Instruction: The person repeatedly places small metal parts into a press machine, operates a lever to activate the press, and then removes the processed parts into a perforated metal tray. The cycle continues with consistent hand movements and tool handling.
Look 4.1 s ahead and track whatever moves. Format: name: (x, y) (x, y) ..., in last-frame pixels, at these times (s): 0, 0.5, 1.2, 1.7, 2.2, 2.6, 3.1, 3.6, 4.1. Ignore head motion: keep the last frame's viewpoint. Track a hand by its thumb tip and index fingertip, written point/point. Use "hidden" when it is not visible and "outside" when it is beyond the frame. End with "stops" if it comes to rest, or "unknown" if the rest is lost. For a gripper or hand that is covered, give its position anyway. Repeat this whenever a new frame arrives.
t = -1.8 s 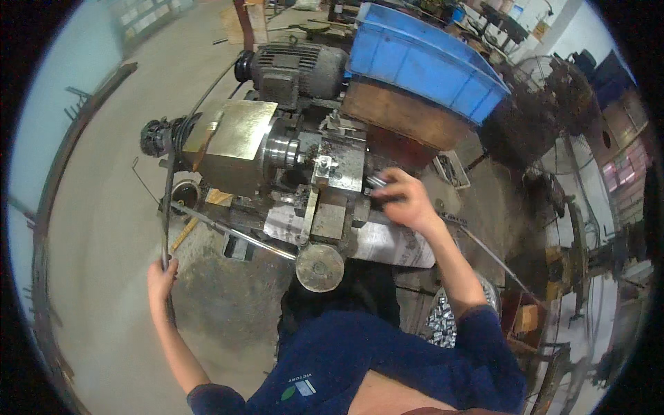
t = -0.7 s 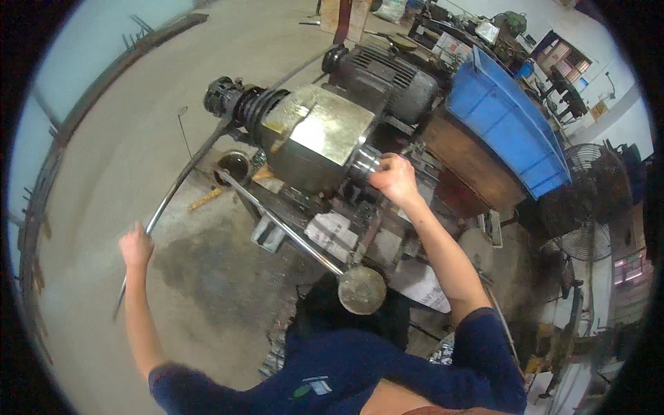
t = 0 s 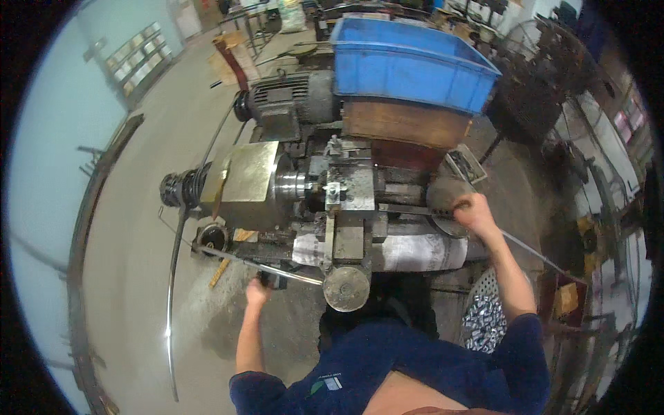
steel feed lever on large disc: (539, 254) (524, 248) (498, 295) (507, 284) (528, 234) (534, 236) stops
left hand: (260, 285)/(253, 280) (240, 273)/(234, 269) (224, 248)/(225, 250) (223, 252)/(226, 256) (224, 258)/(228, 261) (262, 278)/(251, 276) (262, 280)/(255, 274) (265, 288)/(259, 283) (239, 296)/(235, 288)
right hand: (455, 213)/(452, 202) (518, 254)/(526, 247) (489, 306)/(498, 292) (498, 292)/(511, 272) (504, 246)/(519, 227) (472, 277)/(476, 264) (422, 296)/(419, 275) (366, 383)/(390, 373) outside

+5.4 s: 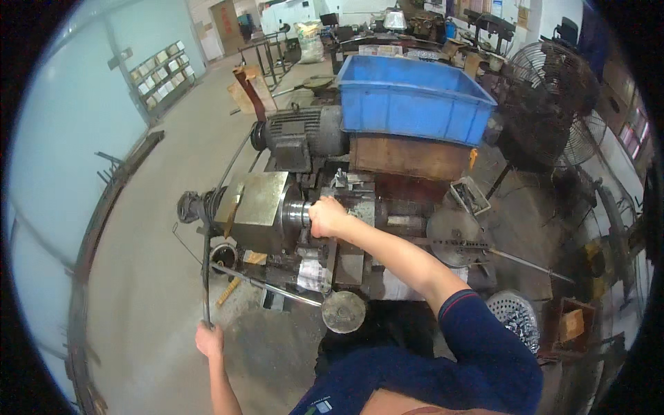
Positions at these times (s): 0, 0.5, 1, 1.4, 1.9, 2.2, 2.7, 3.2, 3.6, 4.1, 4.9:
long curved steel lever: (205, 290) (204, 294) (217, 269) (217, 269) (217, 269) (217, 269) (217, 269) (217, 269) (217, 269) (204, 289) (201, 288)
small metal sleeve: hidden hidden hidden hidden hidden hidden (480, 317) (477, 316) (479, 310) (417, 252) (354, 223)
left hand: (217, 325)/(209, 328) (217, 313)/(216, 310) (203, 311)/(204, 306) (200, 304)/(201, 299) (199, 302)/(198, 298) (199, 304)/(199, 299) (199, 303)/(197, 298) (200, 303)/(197, 298) (202, 307)/(200, 301) (210, 308)/(209, 304) (216, 321)/(209, 324)
right hand: (318, 228)/(318, 221) (411, 109)/(405, 86) (506, 244)/(506, 235) (493, 330)/(493, 328) (483, 325)/(485, 322) (486, 327)/(486, 325) (480, 323)/(482, 318) (477, 319)/(479, 316) (477, 317)/(482, 317) (423, 272)/(417, 262) (322, 223)/(325, 218)

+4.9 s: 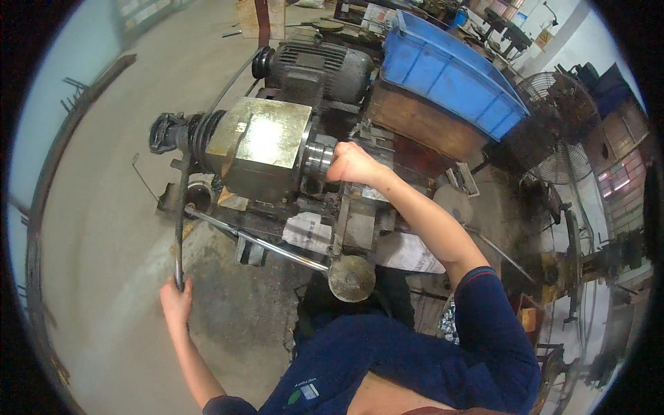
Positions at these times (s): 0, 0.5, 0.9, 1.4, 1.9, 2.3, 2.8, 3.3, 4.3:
long curved steel lever: (178, 241) (181, 254) (177, 268) (132, 259) (172, 278) stops
steel feed lever on large disc: (505, 257) (505, 257) (505, 257) (505, 257) (505, 257) (506, 257) (489, 286) (473, 306) (514, 254)
lathe tool carriage: (368, 187) (368, 187) (368, 187) (368, 187) (368, 187) (352, 176) (349, 174) (363, 173) (373, 175)
small metal sleeve: (363, 180) (324, 153) (331, 148) (340, 151) (320, 165) stops
left hand: (189, 280)/(180, 283) (186, 282)/(178, 281) (180, 308)/(175, 312) (125, 283)/(121, 278) (244, 260)/(234, 252) (224, 250)/(217, 242) (215, 213)/(215, 220) (215, 217)/(214, 218) (217, 240)/(214, 240)
right hand: (336, 173)/(339, 169) (329, 153)/(333, 153) (329, 159)/(328, 153) (335, 160)/(336, 155) (444, 220)/(446, 209) (491, 248)/(495, 239) (487, 288)/(491, 285) (463, 315)/(471, 307) (472, 265)/(487, 251)

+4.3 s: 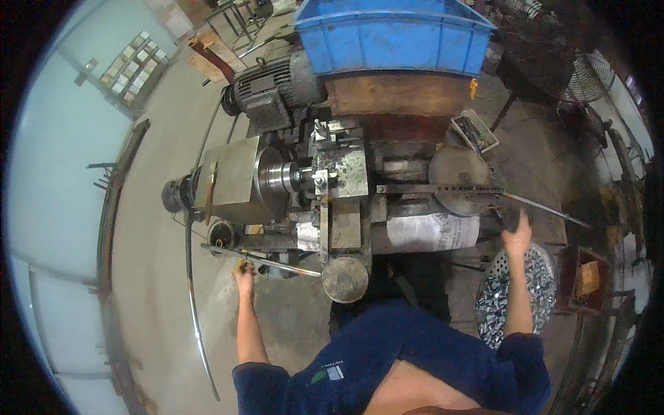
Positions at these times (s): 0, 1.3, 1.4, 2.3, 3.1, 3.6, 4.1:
long curved steel lever: (192, 305) (192, 305) (193, 281) (204, 260) (196, 244) stops
left hand: (251, 260)/(251, 260) (188, 293)/(183, 294) (208, 296)/(200, 300) (219, 283)/(216, 276) (209, 279)/(210, 274) stops
right hand: (510, 231)/(524, 210) (308, 195)/(306, 184) (308, 194)/(307, 184) (408, 47)/(388, 16) (489, 293)/(491, 284) (487, 284)/(490, 275) (484, 286)/(486, 280)

